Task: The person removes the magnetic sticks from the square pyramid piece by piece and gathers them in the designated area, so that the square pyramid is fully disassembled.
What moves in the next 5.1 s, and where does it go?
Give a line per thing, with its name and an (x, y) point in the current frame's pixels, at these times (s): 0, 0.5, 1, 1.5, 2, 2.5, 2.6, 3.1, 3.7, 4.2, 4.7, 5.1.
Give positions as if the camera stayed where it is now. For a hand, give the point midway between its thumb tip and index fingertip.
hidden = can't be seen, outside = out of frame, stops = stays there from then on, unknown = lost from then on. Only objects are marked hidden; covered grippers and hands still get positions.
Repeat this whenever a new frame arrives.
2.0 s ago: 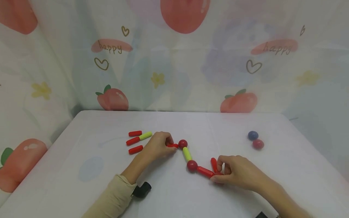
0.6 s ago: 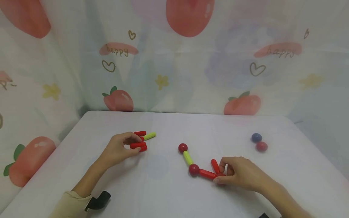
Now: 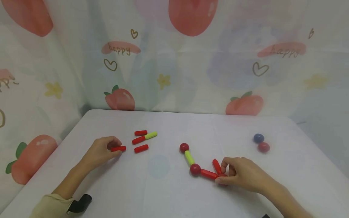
red magnetic ball: (184, 148) (184, 148) (184, 148) (181, 150) (184, 146) (197, 149) (198, 150) (204, 157) (208, 161) (239, 159) (265, 158) (270, 156)
yellow-green magnetic stick: (189, 158) (189, 158) (189, 158) (188, 161) (188, 159) (192, 163) stops
red magnetic ball: (195, 170) (195, 170) (195, 170) (196, 171) (193, 172) (188, 173) (187, 173) (188, 176) (185, 174) stops
red magnetic stick: (209, 174) (209, 174) (209, 174) (210, 174) (207, 174) (202, 173) (201, 173) (200, 174) stops
red magnetic ball: (222, 178) (222, 178) (222, 178) (223, 175) (220, 174) (216, 171) (215, 171) hidden hidden (211, 173) stops
red magnetic stick: (217, 167) (217, 167) (217, 167) (216, 164) (214, 163) (210, 160) (209, 161) hidden hidden (205, 161) stops
left hand: (128, 149) (129, 151) (172, 150) (189, 153) (192, 146) (205, 147) (206, 149) (209, 158) (205, 163) (204, 164) stops
right hand: (226, 178) (225, 179) (225, 178) (227, 177) (224, 176) (218, 172) (217, 169) (207, 159) (212, 163) (241, 159) (266, 158) (272, 155)

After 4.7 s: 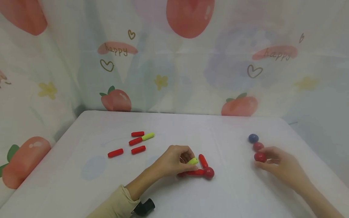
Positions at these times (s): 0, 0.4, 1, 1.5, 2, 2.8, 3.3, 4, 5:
yellow-green magnetic stick: (192, 162) (192, 163) (193, 162) (184, 155) (179, 157) (175, 160) (173, 165) (180, 166) (147, 158)
red magnetic ball: (182, 174) (181, 175) (186, 169) (189, 164) (189, 157) (186, 159) (182, 161) (188, 161) (197, 165)
red magnetic stick: (195, 173) (196, 173) (198, 171) (202, 167) (200, 166) (198, 164) (195, 167) (201, 165) (208, 169)
red magnetic ball: (209, 173) (209, 173) (210, 173) (215, 169) (215, 169) (215, 167) (209, 167) (214, 168) hidden
red magnetic stick: (203, 161) (203, 161) (207, 161) (211, 158) (212, 155) (209, 157) (202, 156) (206, 160) hidden
left hand: (201, 165) (201, 165) (202, 163) (191, 155) (187, 159) (183, 162) (181, 166) (187, 168) (156, 159)
right hand: (261, 157) (266, 155) (233, 164) (214, 171) (214, 173) (215, 168) (210, 168) (205, 164) (201, 166)

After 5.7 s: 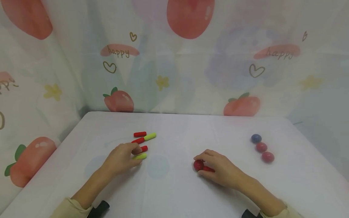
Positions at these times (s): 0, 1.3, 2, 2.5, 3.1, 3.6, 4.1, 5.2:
red magnetic ball: (198, 165) (206, 158) (215, 173) (266, 166) (274, 166) stops
red magnetic stick: (209, 170) (198, 168) (193, 166) (191, 164) (191, 163) (194, 162) (193, 162) (186, 164)
red magnetic ball: hidden (192, 180) hidden hidden hidden (189, 178) (199, 180) (204, 176)
red magnetic stick: hidden (191, 167) hidden hidden hidden (199, 169) (203, 167) (206, 161)
left hand: (149, 158) (208, 168) (201, 168) (200, 168) (200, 167) (202, 166) (202, 166) (193, 166)
right hand: (202, 167) (210, 158) (219, 174) (267, 165) (277, 164) (261, 161) (207, 180) (208, 177)

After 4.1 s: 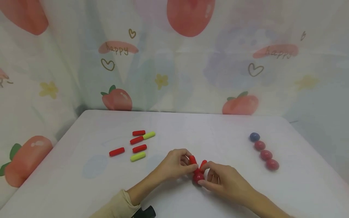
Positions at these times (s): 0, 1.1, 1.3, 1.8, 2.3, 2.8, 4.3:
red magnetic stick: (193, 161) (186, 163) (173, 162) (122, 161) (116, 161) hidden (115, 162)
red magnetic ball: (198, 178) (203, 174) stops
red magnetic stick: (203, 165) (205, 160) (206, 160) (206, 159) (200, 160) (195, 162) (172, 165)
left hand: (201, 165) (193, 165) (179, 163) (130, 161) (124, 164) (154, 163) (180, 167)

